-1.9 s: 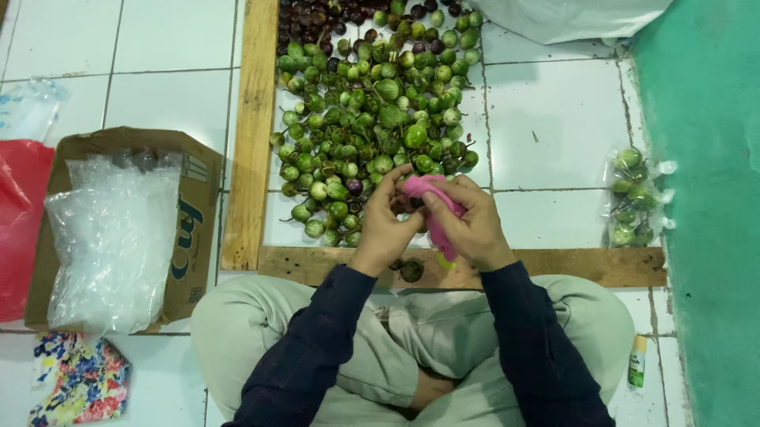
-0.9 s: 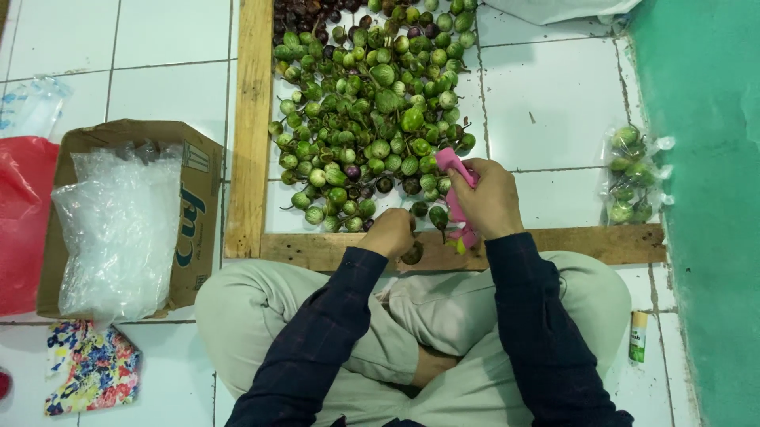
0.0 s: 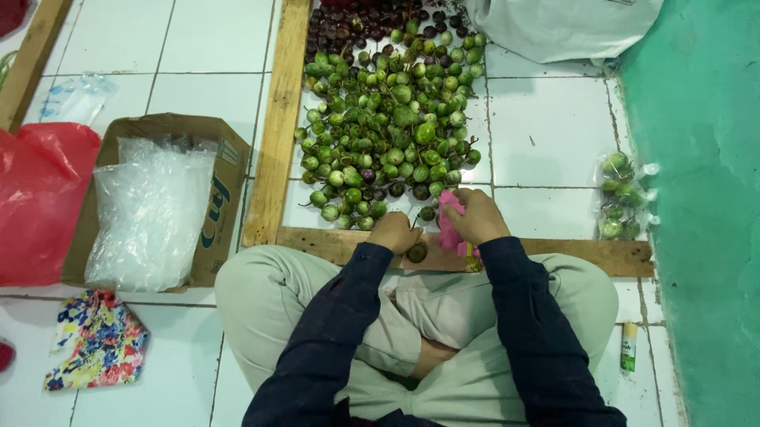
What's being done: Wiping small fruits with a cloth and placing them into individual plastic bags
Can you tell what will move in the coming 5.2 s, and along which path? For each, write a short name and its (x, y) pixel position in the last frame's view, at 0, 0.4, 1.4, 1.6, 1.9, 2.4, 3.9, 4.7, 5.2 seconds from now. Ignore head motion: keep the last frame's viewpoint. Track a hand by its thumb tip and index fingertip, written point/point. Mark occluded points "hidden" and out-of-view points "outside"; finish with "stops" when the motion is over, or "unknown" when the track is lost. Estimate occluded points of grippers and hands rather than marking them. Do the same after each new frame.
pink cloth with yellow trim: (452, 223) (449, 226) (479, 222) stops
small clear plastic bag: hidden hidden hidden hidden hidden hidden (296, 159) (402, 169) (398, 167)
left hand: (416, 228)/(404, 242) (414, 232)/(408, 232) (400, 254)/(382, 234) (403, 251)/(379, 227) (381, 238)/(361, 221) (215, 230)/(200, 215) (271, 152)/(260, 125) (395, 158)/(398, 157) (392, 152)/(397, 154)
right hand: (446, 206)/(455, 194) (439, 208)/(445, 195) (419, 241)/(425, 223) (419, 237)/(422, 219) (397, 226)/(400, 213) (241, 234)/(244, 226) (307, 151)/(298, 145) (410, 205)/(414, 198) (399, 225)/(397, 213)

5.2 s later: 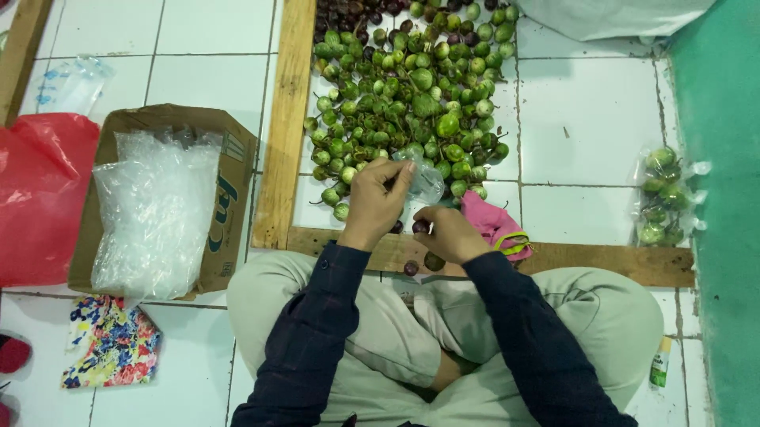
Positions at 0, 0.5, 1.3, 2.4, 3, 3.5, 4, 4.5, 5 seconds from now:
small clear plastic bag: (419, 181) (424, 184) (434, 199) (430, 195) (439, 203) (436, 201) (436, 200) (432, 199) (433, 211)
round purple fruit: (420, 228) (442, 195) hidden hidden hidden hidden hidden hidden hidden
dark greenish-purple fruit: (435, 261) (435, 261) (435, 261) (440, 197) (447, 194) hidden hidden hidden hidden
small purple fruit: (411, 268) (411, 268) (411, 268) (411, 268) (411, 268) (411, 268) (413, 263) (416, 256) (440, 196)
left hand: (413, 165)/(418, 166) (426, 175)/(431, 173) (427, 173)/(433, 172) (421, 170)/(428, 170) (438, 183)/(447, 175) (427, 176)/(434, 170) (422, 178)/(429, 173) (418, 175)/(423, 172) (426, 183)/(434, 181)
right hand: (417, 235)/(414, 221) (435, 205)/(441, 180) (444, 223)/(448, 225) (433, 205)/(440, 182) (440, 205)/(453, 187) (442, 200)/(445, 187) (413, 269)/(415, 253) (410, 270)/(410, 262) (438, 201)/(437, 188)

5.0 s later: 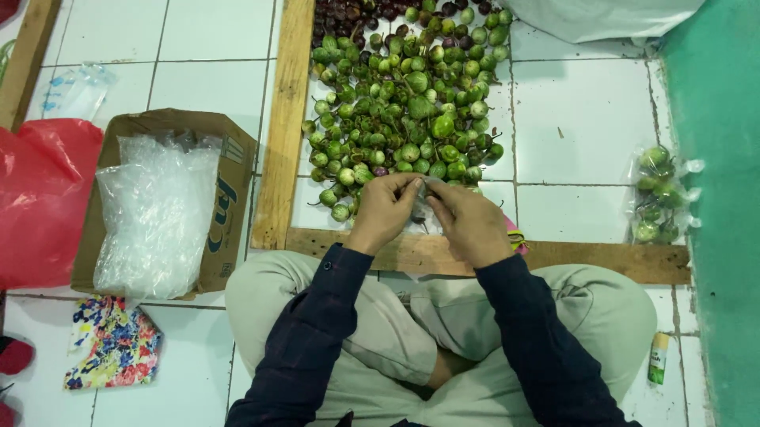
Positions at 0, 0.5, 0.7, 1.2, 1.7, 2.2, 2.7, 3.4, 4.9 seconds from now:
small clear plastic bag: (424, 209) (428, 206) (428, 205) (428, 211) (425, 207) (430, 205) (429, 201) (469, 216) (430, 216)
left hand: (416, 181)/(425, 179) (420, 181)/(429, 180) (416, 179)/(426, 177) (424, 204)/(429, 198) (411, 187)/(418, 185) (414, 183)/(418, 197) (415, 180)/(419, 151) (453, 207)/(467, 209) (428, 202)/(441, 191)
right hand: (428, 199)/(428, 186) (438, 206)/(434, 197) (432, 205)/(431, 200) (436, 209)/(432, 207) (428, 216)/(438, 215) (438, 193)/(448, 200) (440, 185)/(436, 195) (487, 160)/(480, 164) (432, 202)/(429, 185)

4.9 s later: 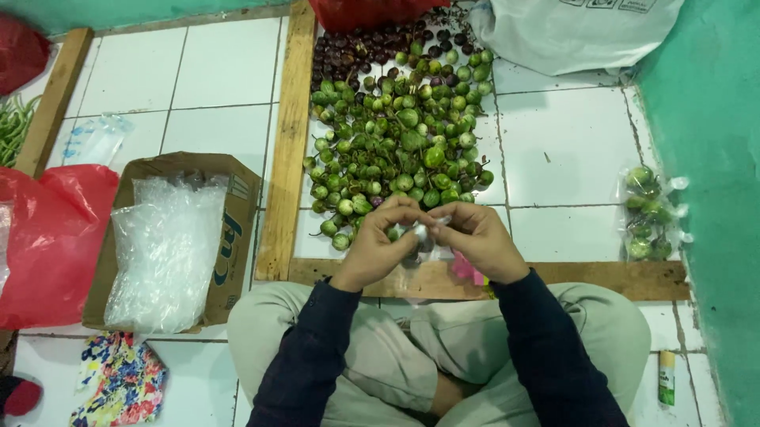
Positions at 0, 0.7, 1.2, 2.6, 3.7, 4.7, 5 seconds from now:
pink cloth with yellow trim: (468, 266) (468, 266) (468, 266) (468, 266) (471, 244) (485, 236) (477, 234)
small clear plastic bag: (422, 243) (434, 237) (467, 236) (656, 162) (627, 164) stops
left hand: (422, 231)/(434, 220) (428, 224)/(430, 216) (429, 216)/(426, 224) (612, 192)/(621, 157) (422, 268)/(417, 251) (404, 244)/(395, 238) (418, 242)/(411, 228)
right hand: (427, 230)/(423, 214) (432, 223)/(425, 213) (442, 234)/(444, 216) (633, 182)/(647, 165) (472, 248)/(479, 250) (488, 227)/(487, 235) (487, 228)/(483, 227)

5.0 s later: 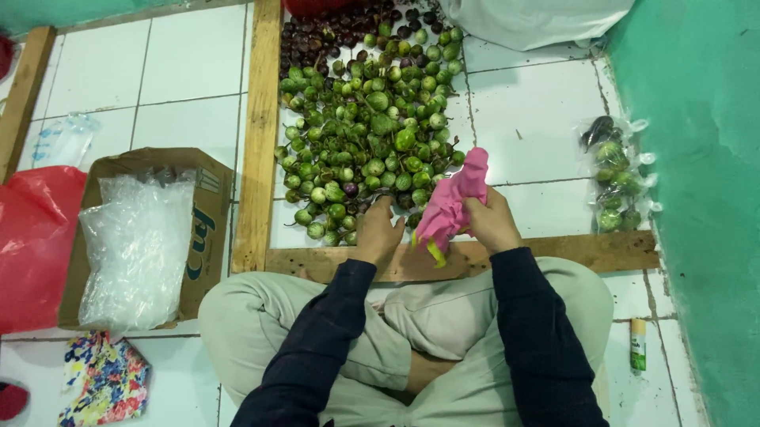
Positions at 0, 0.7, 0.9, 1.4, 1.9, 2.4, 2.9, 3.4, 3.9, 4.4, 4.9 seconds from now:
pink cloth with yellow trim: (452, 204) (445, 194) (412, 188) (414, 199) (407, 186) (433, 178) (434, 186) (433, 193) (430, 186) (413, 191) (426, 187)
glossy purple fruit with stem: (380, 199) (381, 198) (378, 196) (370, 191) (361, 185) (389, 148) (384, 168) stops
left hand: (400, 219)/(393, 205) (388, 191)/(394, 191) (407, 191)/(412, 192) (408, 194)/(412, 195) (394, 188)/(399, 189) (403, 182)/(407, 165) (423, 202)/(420, 179) (428, 210)/(421, 183) (426, 202)/(419, 178) (419, 208)/(405, 175) (426, 205)/(419, 181)
right hand: (467, 200)/(464, 200) (448, 196)/(445, 191) (410, 204)/(412, 175) (427, 188)/(417, 209) (408, 200)/(404, 177) (445, 182)/(430, 195) (440, 172)/(428, 195) (439, 186)/(429, 203) (432, 180)/(424, 179) (412, 200)/(405, 185) (440, 178)/(417, 187)

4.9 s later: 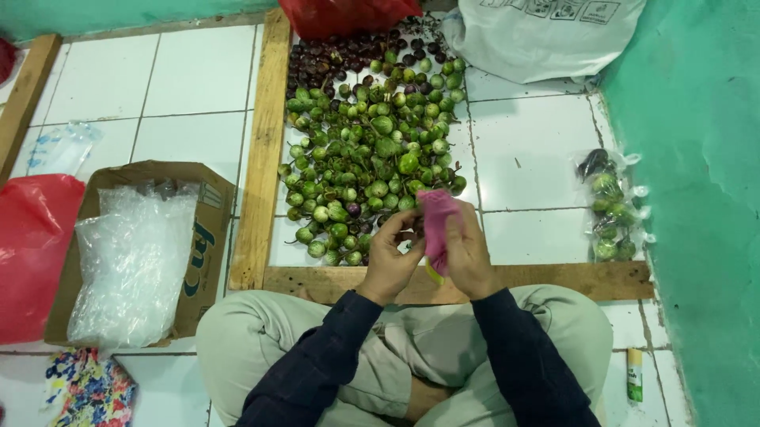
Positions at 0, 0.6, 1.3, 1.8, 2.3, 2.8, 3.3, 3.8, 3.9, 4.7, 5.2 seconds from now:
glossy purple fruit with stem: (418, 225) (423, 227) (422, 225) (430, 225) (419, 221) (409, 224) (406, 231) (395, 223) (392, 221) (414, 221) (413, 222)
left hand: (431, 235)/(425, 212) (438, 238)/(430, 211) (435, 242)/(425, 213) (433, 235)/(425, 208) (407, 217)/(420, 218) (400, 212)/(415, 218) (395, 215)/(416, 232) (382, 207)/(408, 215) (381, 209)/(407, 217) (408, 211)/(423, 227) (423, 233)/(421, 206)
right hand: (449, 212)/(425, 219) (444, 220)/(429, 215) (453, 211)/(429, 202) (457, 206)/(444, 207) (430, 217)/(432, 211) (420, 224)/(423, 226) (441, 206)/(445, 194) (431, 214)/(447, 197) (429, 210)/(447, 199) (446, 205)/(433, 217) (433, 218)/(419, 201)

